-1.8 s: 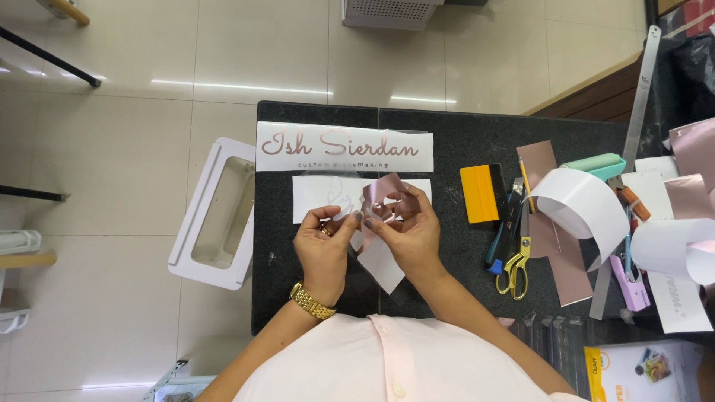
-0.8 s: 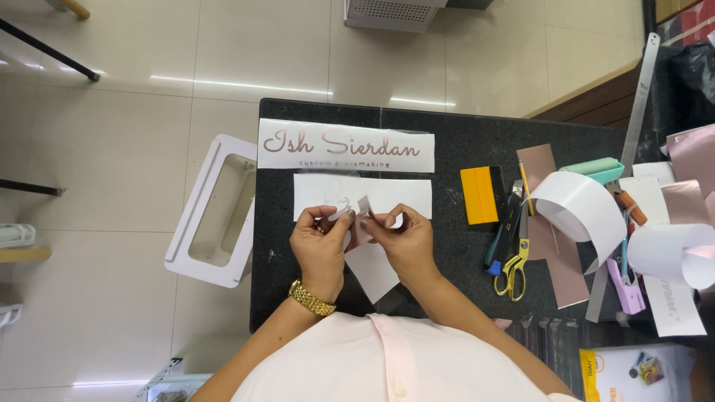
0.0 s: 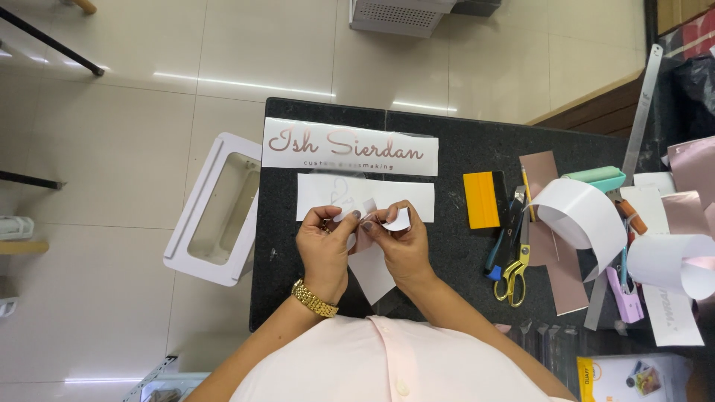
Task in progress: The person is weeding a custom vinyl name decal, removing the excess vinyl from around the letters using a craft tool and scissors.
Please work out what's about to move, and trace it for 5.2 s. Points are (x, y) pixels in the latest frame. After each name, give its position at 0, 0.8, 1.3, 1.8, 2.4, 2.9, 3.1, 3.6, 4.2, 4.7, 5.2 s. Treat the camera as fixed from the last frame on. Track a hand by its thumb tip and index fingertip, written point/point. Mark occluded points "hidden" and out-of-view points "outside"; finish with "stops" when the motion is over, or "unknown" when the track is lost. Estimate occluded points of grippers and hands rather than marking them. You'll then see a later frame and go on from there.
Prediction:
white lettering decal on clear film: (355, 237) (353, 213) (338, 205) (326, 200) (318, 202) (324, 198) (326, 198) (340, 197) (342, 240) (376, 260) (385, 251)
rose-gold vinyl piece with letter cutouts: (375, 220) (380, 227) (368, 243) (371, 257) (374, 267) (389, 262) (389, 254) (388, 241) (398, 227) (413, 265) (436, 259)
left hand: (357, 216)/(343, 213) (347, 215)/(334, 187) (331, 216)/(316, 181) (323, 224)/(303, 183) (306, 237)/(279, 185) (319, 243)/(281, 182) (322, 241)/(280, 182) (340, 239)/(301, 184) (271, 285)/(284, 252) (384, 286)/(391, 288) (419, 274)/(437, 270)
right hand: (363, 222)/(386, 222) (378, 225)/(392, 234) (384, 251)/(386, 260) (392, 257)/(395, 270) (397, 263)/(400, 281) (403, 252)/(418, 266) (409, 258)/(423, 225) (367, 250)/(375, 245) (412, 227)/(410, 200) (428, 278)/(394, 250) (471, 284)/(422, 239)

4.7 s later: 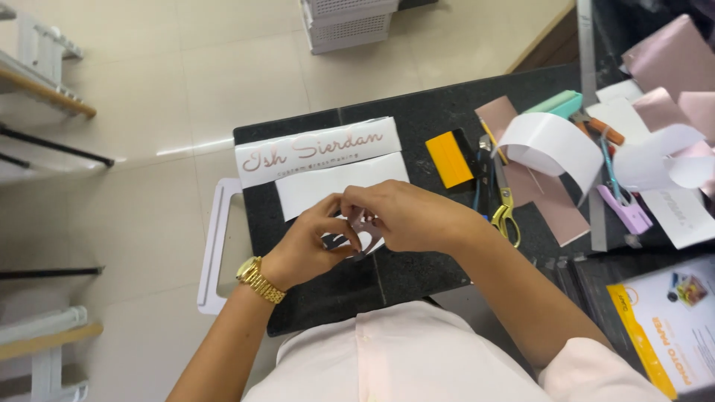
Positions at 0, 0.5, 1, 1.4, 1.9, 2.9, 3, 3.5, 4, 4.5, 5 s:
white lettering decal on clear film: (357, 238) (369, 228) (379, 239) (373, 237) (374, 238) (380, 250) (381, 250) (384, 246) (384, 246) (384, 246) (379, 242)
rose-gold vinyl piece with letter cutouts: (371, 222) (397, 212) (422, 202) (402, 198) (405, 203) (409, 214) (413, 213) (408, 204) (469, 232) (497, 279) (493, 277)
gold-handled scissors: (506, 205) (506, 205) (505, 207) (516, 261) (435, 282) (432, 282) (429, 279) (444, 297) (528, 223) (524, 213) (524, 213)
left hand: (355, 251)/(358, 248) (387, 233)/(401, 224) (375, 228)/(415, 211) (371, 222)/(406, 205) (373, 223)/(408, 205) (382, 226)/(414, 207) (381, 228)/(416, 209) (377, 222)/(406, 200) (427, 262)/(425, 188) (458, 330)/(496, 315) (368, 253)/(359, 227)
right hand: (383, 228)/(347, 213) (430, 226)/(373, 198) (501, 243)/(509, 216) (513, 288)/(515, 256) (440, 328)/(441, 277) (439, 325)/(436, 278) (437, 321)/(433, 273) (462, 338)/(446, 299) (534, 251)/(532, 236) (492, 276)/(495, 274) (489, 274)/(501, 276)

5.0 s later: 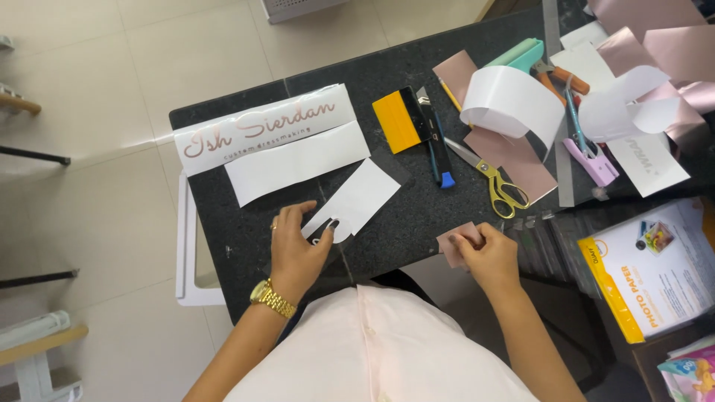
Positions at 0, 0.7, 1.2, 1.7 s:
white lettering decal on clear film: (338, 219) (347, 213) (338, 202) (319, 242)
left hand: (327, 232)/(314, 205) (340, 193)/(334, 179) (325, 208)/(322, 182) (276, 260)/(278, 251)
right hand: (458, 240)/(470, 242) (407, 227)/(405, 212) (351, 196)/(367, 151) (315, 218)/(297, 235)

